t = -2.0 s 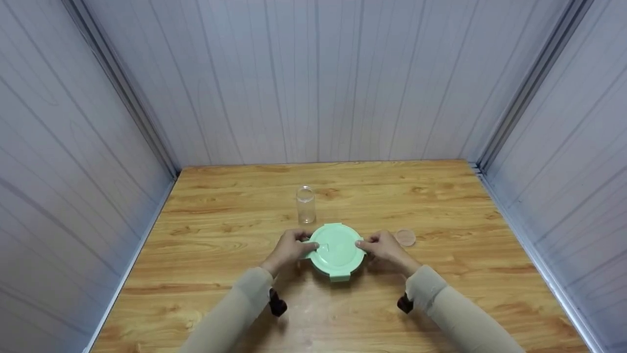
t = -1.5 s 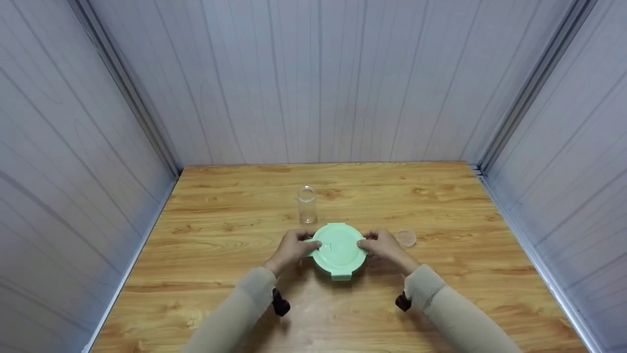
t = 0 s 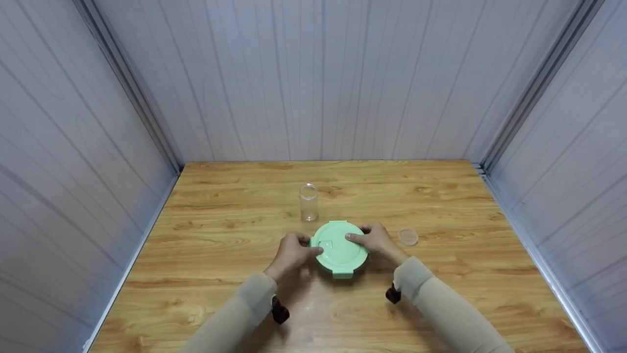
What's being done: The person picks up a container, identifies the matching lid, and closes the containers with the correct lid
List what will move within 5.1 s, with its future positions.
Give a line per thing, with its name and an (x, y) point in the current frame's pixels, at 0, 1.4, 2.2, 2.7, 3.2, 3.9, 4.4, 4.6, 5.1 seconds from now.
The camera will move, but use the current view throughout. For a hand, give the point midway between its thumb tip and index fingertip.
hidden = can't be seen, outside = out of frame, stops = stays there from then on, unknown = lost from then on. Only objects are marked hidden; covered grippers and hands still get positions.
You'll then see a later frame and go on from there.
clear plastic jar: (309, 202) (309, 202) (309, 202) (309, 202) (309, 202) (301, 205) (296, 210) (295, 213) (297, 227)
left hand: (314, 245) (308, 218) (302, 197) (305, 195) (307, 195) (298, 197) (293, 205) (292, 208) (294, 222)
right hand: (345, 233) (363, 222) (358, 232) stops

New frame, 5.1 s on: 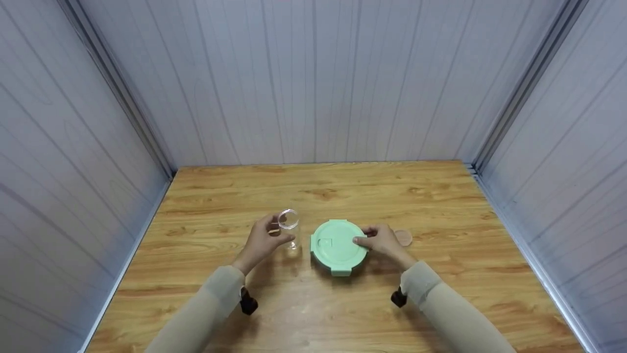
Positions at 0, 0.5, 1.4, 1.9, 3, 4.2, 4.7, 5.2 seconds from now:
clear plastic jar: (291, 230) (294, 248) (303, 267) stops
small translucent round lid: (404, 237) (404, 237) (404, 237) (404, 237) (404, 237) (403, 236) (401, 227) (395, 212)
left hand: (288, 226) (291, 242) (301, 261) (301, 263) (301, 264) (291, 258) (280, 240) (284, 214)
right hand: (353, 235) (353, 235) (354, 232) (371, 221) (399, 225) (399, 234) (397, 224) (391, 209)

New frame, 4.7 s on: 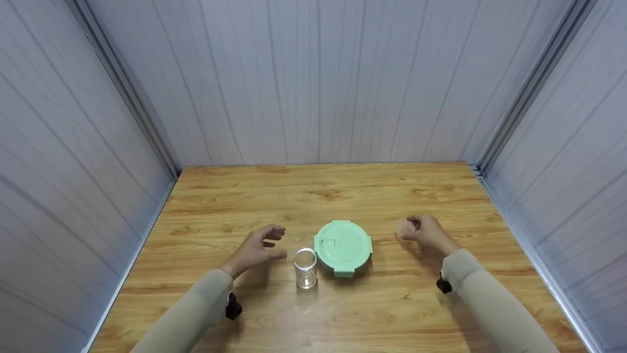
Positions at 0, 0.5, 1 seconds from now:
small translucent round lid: (405, 228) (399, 213) (386, 201)
left hand: (283, 240) (287, 214) (299, 199)
right hand: (400, 225) (394, 211) (383, 200)

